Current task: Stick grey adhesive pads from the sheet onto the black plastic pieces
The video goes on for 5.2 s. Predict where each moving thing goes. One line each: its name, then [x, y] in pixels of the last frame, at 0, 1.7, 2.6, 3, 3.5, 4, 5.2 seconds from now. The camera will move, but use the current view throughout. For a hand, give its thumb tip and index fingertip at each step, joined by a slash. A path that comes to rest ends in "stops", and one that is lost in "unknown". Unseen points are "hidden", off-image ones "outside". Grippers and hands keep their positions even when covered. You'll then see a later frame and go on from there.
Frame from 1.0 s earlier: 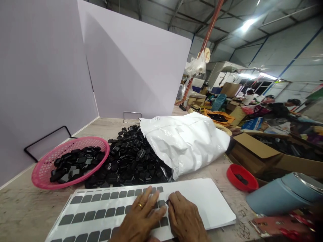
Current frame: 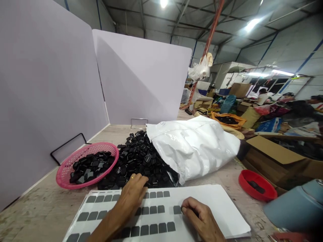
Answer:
grey adhesive pad: [177, 210] [166, 241] [171, 229] [164, 219] [164, 222] hidden hidden
grey adhesive pad: [171, 227] [171, 227] [171, 227] [171, 227] [171, 227] [171, 227] [178, 222]
black plastic piece: hidden [165, 223] [162, 217] [164, 221] [164, 223] hidden hidden
small metal blade tool: [182, 209] hidden [176, 227] [171, 219] [170, 222] [183, 222] [183, 220]
left hand: [145, 188]/[150, 186] [163, 231]/[164, 207] [167, 231]/[167, 211] [168, 236]/[170, 215] [169, 233]/[170, 217] [167, 202]/[166, 205] [147, 175]/[150, 171]
right hand: [184, 207]/[186, 215] [170, 235]/[161, 218] [179, 221]/[173, 210] [177, 222]/[169, 220] [175, 224]/[169, 229] [191, 220]/[187, 225] [186, 219]/[188, 228]

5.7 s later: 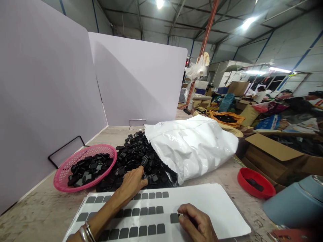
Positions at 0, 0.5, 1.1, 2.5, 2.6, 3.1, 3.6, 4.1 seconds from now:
grey adhesive pad: [175, 218] [164, 238] hidden [165, 214] [165, 215] [163, 216] hidden hidden
small metal blade tool: [180, 215] hidden hidden [172, 214] [172, 215] [170, 218] [177, 195] hidden
left hand: [144, 179]/[144, 176] [158, 186]/[154, 190] [168, 210]/[164, 223] [171, 229]/[170, 213] [170, 231]/[171, 213] [170, 228]/[170, 215] [165, 210]/[167, 218] [162, 220]/[174, 215]
right hand: [181, 216]/[179, 219] [167, 236]/[161, 205] [175, 240]/[162, 210] [179, 217]/[172, 217] [177, 218]/[171, 219] [175, 221]/[169, 224] [184, 197]/[180, 200] [174, 193]/[171, 197]

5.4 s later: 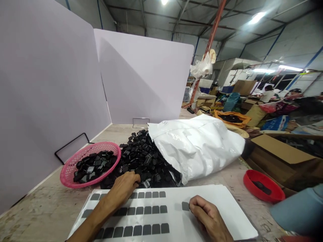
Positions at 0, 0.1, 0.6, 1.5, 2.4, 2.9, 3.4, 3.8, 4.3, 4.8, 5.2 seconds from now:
grey adhesive pad: [186, 206] [184, 207] [165, 232] [167, 216] hidden hidden hidden hidden hidden hidden hidden
grey adhesive pad: [165, 228] [165, 228] [165, 228] [165, 228] [165, 228] [165, 228] [165, 228] [179, 236] [180, 227] [169, 231] [171, 232]
black plastic piece: hidden hidden [160, 197] [168, 213] [169, 220] hidden hidden hidden hidden hidden hidden
black plastic piece: hidden hidden hidden hidden hidden hidden hidden hidden hidden [165, 210] [171, 216]
small metal blade tool: hidden hidden hidden [176, 212] [175, 220] [175, 224] hidden hidden hidden hidden hidden
left hand: [136, 183]/[140, 185] [137, 180]/[138, 186] [158, 195]/[157, 190] [174, 230]/[173, 210] [169, 211]/[170, 212] [169, 206]/[169, 212] [170, 208]/[170, 214] [150, 184]/[146, 186] [144, 181]/[142, 185] [166, 200]/[163, 209] [171, 211]/[168, 213]
right hand: [191, 204]/[194, 215] [189, 204]/[191, 214] [172, 226]/[163, 207] [181, 213]/[176, 207] [178, 219]/[172, 223] [183, 228]/[177, 230] [175, 227]/[171, 230] [184, 230]/[188, 239] [184, 224]/[187, 233] [174, 224]/[168, 204] [176, 225]/[168, 205]

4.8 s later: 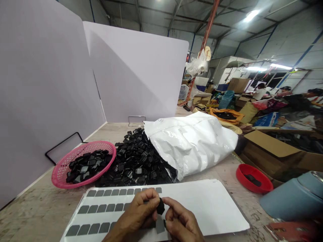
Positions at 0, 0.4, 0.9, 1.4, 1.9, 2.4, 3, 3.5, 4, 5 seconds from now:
grey adhesive pad: [160, 226] [164, 226] [162, 232] [171, 226] [166, 210] [166, 211] hidden hidden hidden hidden
grey adhesive pad: [159, 204] [159, 204] [159, 204] [159, 204] [159, 204] [159, 204] [159, 204] [159, 204] [163, 203] [174, 210]
black plastic piece: [160, 206] [166, 212] [162, 210] [165, 210] [166, 212] [166, 213] hidden hidden hidden hidden
small metal blade tool: hidden hidden hidden [176, 224] [173, 211] [173, 212] [174, 203] [164, 204] [167, 203] hidden
left hand: [161, 196]/[158, 205] [165, 207]/[163, 208] [164, 201]/[165, 202] [167, 222]/[167, 204] [168, 228]/[169, 206] [169, 228]/[169, 208] [153, 195]/[154, 202] [159, 229]/[160, 235] [160, 230]/[159, 237] [138, 174]/[144, 175]
right hand: [168, 219]/[163, 200] [170, 220]/[163, 201] [169, 229]/[162, 208] [181, 216]/[175, 204] [179, 212]/[171, 211] [178, 216]/[172, 217] [180, 206]/[174, 208] [172, 206]/[165, 209] [169, 199]/[172, 206] [180, 207]/[182, 217]

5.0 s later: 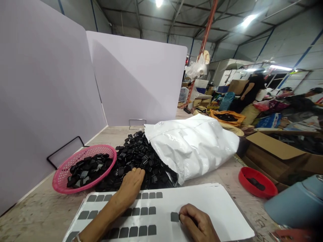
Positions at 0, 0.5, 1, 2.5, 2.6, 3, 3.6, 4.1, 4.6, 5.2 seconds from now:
grey adhesive pad: [159, 195] [159, 195] [159, 195] [159, 195] [159, 195] [159, 195] [170, 199] [179, 211] [169, 207] [157, 229]
black plastic piece: hidden [162, 213] [163, 220] hidden hidden hidden hidden hidden hidden hidden
small metal blade tool: hidden hidden hidden [175, 204] [170, 197] hidden hidden hidden hidden hidden
left hand: [138, 178]/[144, 180] [162, 210]/[163, 204] [167, 236]/[167, 215] [154, 209]/[156, 214] [156, 220]/[162, 222] [157, 221]/[163, 223] [153, 196]/[154, 201] [154, 178]/[152, 179] [145, 171]/[142, 169] [160, 195]/[160, 197]

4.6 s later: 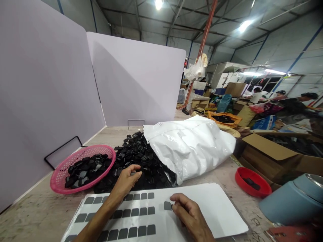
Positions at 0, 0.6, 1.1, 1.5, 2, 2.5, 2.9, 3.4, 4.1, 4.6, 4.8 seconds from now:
grey adhesive pad: [168, 206] [157, 227] [166, 222] [164, 209] [164, 211] [166, 214] hidden hidden hidden hidden hidden
grey adhesive pad: [151, 210] [151, 210] [151, 210] [151, 210] [151, 210] [151, 210] [151, 210] [151, 210] [152, 219] [161, 218] [163, 218]
black plastic piece: hidden [156, 207] [163, 210] [164, 211] [164, 212] [165, 215] hidden hidden hidden hidden hidden
small metal blade tool: hidden hidden [171, 221] [170, 210] [170, 213] [175, 210] [179, 208] [156, 209] hidden hidden hidden
left hand: [144, 171]/[141, 169] [159, 194]/[159, 196] [165, 222]/[164, 204] [163, 224]/[165, 203] [162, 227]/[166, 206] [166, 211]/[165, 207] [149, 193]/[151, 194] [146, 200]/[149, 206] [144, 196]/[145, 198] [110, 163]/[110, 158] [134, 180]/[136, 179]
right hand: [173, 203]/[169, 202] [162, 225]/[155, 207] [175, 222]/[168, 209] [175, 213]/[168, 211] [176, 216]/[168, 215] [175, 218]/[168, 218] [184, 209]/[178, 213] [164, 210]/[158, 212] [161, 214]/[163, 220] [169, 214]/[172, 223] [171, 216]/[173, 225]

